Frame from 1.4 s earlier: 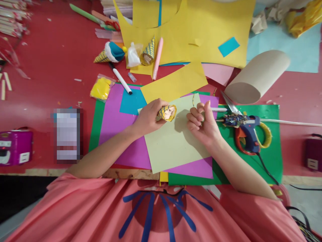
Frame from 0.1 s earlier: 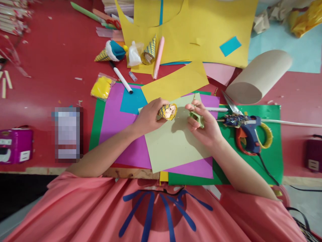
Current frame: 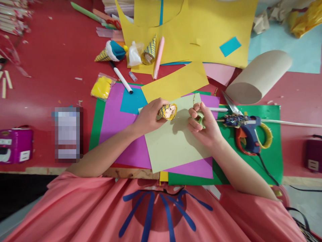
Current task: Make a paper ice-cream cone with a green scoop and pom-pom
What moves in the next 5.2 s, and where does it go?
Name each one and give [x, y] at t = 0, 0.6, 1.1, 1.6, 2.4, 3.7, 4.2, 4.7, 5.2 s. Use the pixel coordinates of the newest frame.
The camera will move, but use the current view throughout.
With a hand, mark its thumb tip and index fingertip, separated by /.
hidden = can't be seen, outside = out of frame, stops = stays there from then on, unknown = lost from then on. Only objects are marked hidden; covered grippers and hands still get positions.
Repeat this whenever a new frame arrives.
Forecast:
yellow paper cone with blue crosshatch: [167, 112] [166, 110] [169, 115] [169, 115] [170, 117] [169, 116] [171, 123] [170, 127] [168, 131]
light green folded paper scoop: [200, 118] [196, 109] [185, 113] [184, 113] [179, 115] [179, 112] [183, 116] [181, 121] [178, 124]
left hand: [164, 115]/[168, 107] [164, 114]/[166, 107] [165, 120]/[172, 109] [165, 120]/[172, 110] [166, 121]/[173, 110] [175, 122]/[174, 107] [182, 129]/[178, 122] [180, 130]/[178, 131] [179, 116]/[178, 138]
right hand: [198, 103]/[196, 110] [191, 111]/[188, 107] [185, 118]/[185, 111] [187, 119]/[185, 114] [183, 121]/[178, 115] [184, 115]/[181, 109] [191, 115]/[183, 110] [185, 120]/[181, 120] [185, 127]/[179, 132]

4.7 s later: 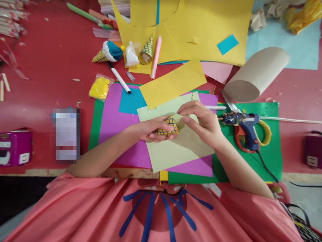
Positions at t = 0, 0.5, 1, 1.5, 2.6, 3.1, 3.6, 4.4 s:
yellow paper cone with blue crosshatch: [169, 126] [167, 131] [169, 127] [170, 126] [168, 119] [168, 117] [170, 116] [169, 114]
light green folded paper scoop: [179, 120] [176, 123] [179, 121] [180, 117] [177, 115] [177, 112] [178, 111] [180, 109]
left hand: [178, 129]/[177, 130] [177, 115]/[177, 137] [179, 112]/[175, 134] [179, 111]/[175, 129] [181, 128]/[177, 110] [178, 124]/[175, 105] [178, 123]/[176, 102] [177, 124]/[174, 98]
right hand: [183, 119]/[179, 119] [183, 126]/[177, 131] [182, 122]/[181, 122] [180, 120]/[182, 124] [187, 120]/[180, 117] [185, 122]/[179, 119] [181, 122]/[179, 121] [178, 121]/[175, 121]

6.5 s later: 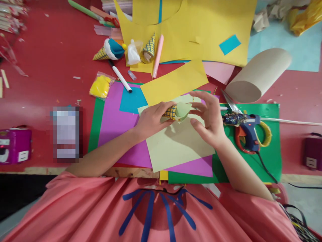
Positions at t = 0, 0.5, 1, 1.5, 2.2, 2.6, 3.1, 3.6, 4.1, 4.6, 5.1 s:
left hand: [174, 118]/[175, 104] [169, 119]/[170, 105] [167, 120]/[169, 106] [166, 118]/[169, 105] [167, 115]/[170, 104] [172, 118]/[171, 104] [173, 122]/[175, 110] stops
right hand: [188, 122]/[193, 96] [186, 118]/[182, 117] [182, 118]/[180, 117] [183, 116]/[178, 115] [179, 116]/[179, 116] [181, 119]/[183, 109] [190, 118]/[183, 115] [185, 119]/[181, 115] [183, 119]/[181, 113] [190, 116]/[184, 117] [186, 116]/[184, 118]

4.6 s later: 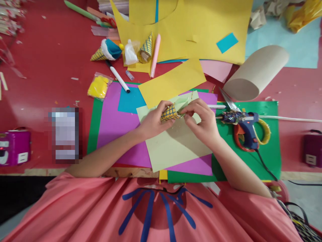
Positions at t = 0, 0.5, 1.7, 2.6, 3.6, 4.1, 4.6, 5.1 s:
left hand: [173, 120]/[172, 107] [173, 121]/[171, 107] [173, 119]/[168, 104] [175, 120]/[172, 109] [178, 117]/[170, 107] [176, 112]/[171, 112] [177, 112]/[172, 117] [178, 115]/[173, 120]
right hand: [188, 115]/[182, 116] [183, 115]/[181, 116] [180, 115]/[178, 116] [184, 115]/[181, 117] [180, 115]/[179, 119] [190, 112]/[189, 112] [189, 115]/[186, 112] [185, 120]/[188, 121]

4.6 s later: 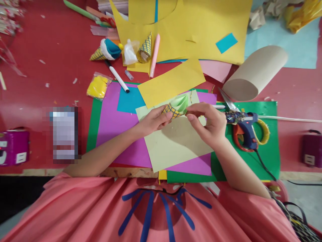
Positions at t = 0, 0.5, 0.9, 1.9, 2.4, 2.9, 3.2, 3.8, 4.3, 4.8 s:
yellow paper cone with blue crosshatch: [171, 111] [172, 114] [172, 113] [169, 111] [170, 113] [169, 113] [168, 114] [170, 115] [167, 113] [168, 118]
light green folded paper scoop: [181, 103] [183, 107] [183, 104] [179, 103] [181, 105] [180, 106] [180, 107] [180, 104] [176, 108] [178, 111]
left hand: [176, 112]/[171, 117] [177, 115]/[173, 120] [176, 115]/[173, 119] [176, 114]/[173, 109] [176, 118]/[174, 110] [176, 119]/[173, 110] [177, 121]/[172, 106] [174, 112]/[173, 113] [178, 118]/[176, 111] [179, 124]/[176, 110]
right hand: [188, 115]/[185, 112] [184, 120]/[187, 121] [182, 118]/[181, 118] [182, 118]/[180, 116] [182, 119]/[183, 117] [182, 118]/[180, 119] [180, 119]/[179, 120] [203, 108]/[201, 112] [184, 118]/[184, 114] [178, 122]/[174, 121]

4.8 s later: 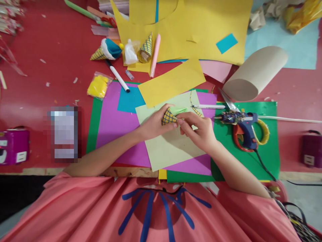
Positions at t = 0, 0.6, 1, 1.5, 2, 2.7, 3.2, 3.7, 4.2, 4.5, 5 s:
left hand: [179, 124]/[176, 110] [179, 119]/[179, 117] [170, 98]/[175, 121] [179, 112]/[176, 121] [179, 112]/[177, 125] [180, 125]/[174, 108] [179, 124]/[172, 106] [177, 122]/[170, 106] [181, 123]/[171, 107] [177, 121]/[173, 107] [171, 113]/[170, 105]
right hand: [179, 121]/[175, 121] [182, 124]/[174, 125] [187, 119]/[183, 114] [180, 116]/[177, 120] [180, 118]/[179, 123] [188, 117]/[185, 117] [182, 121]/[178, 118] [175, 123]/[178, 120] [177, 123]/[177, 121] [175, 122]/[180, 117] [175, 124]/[173, 117]

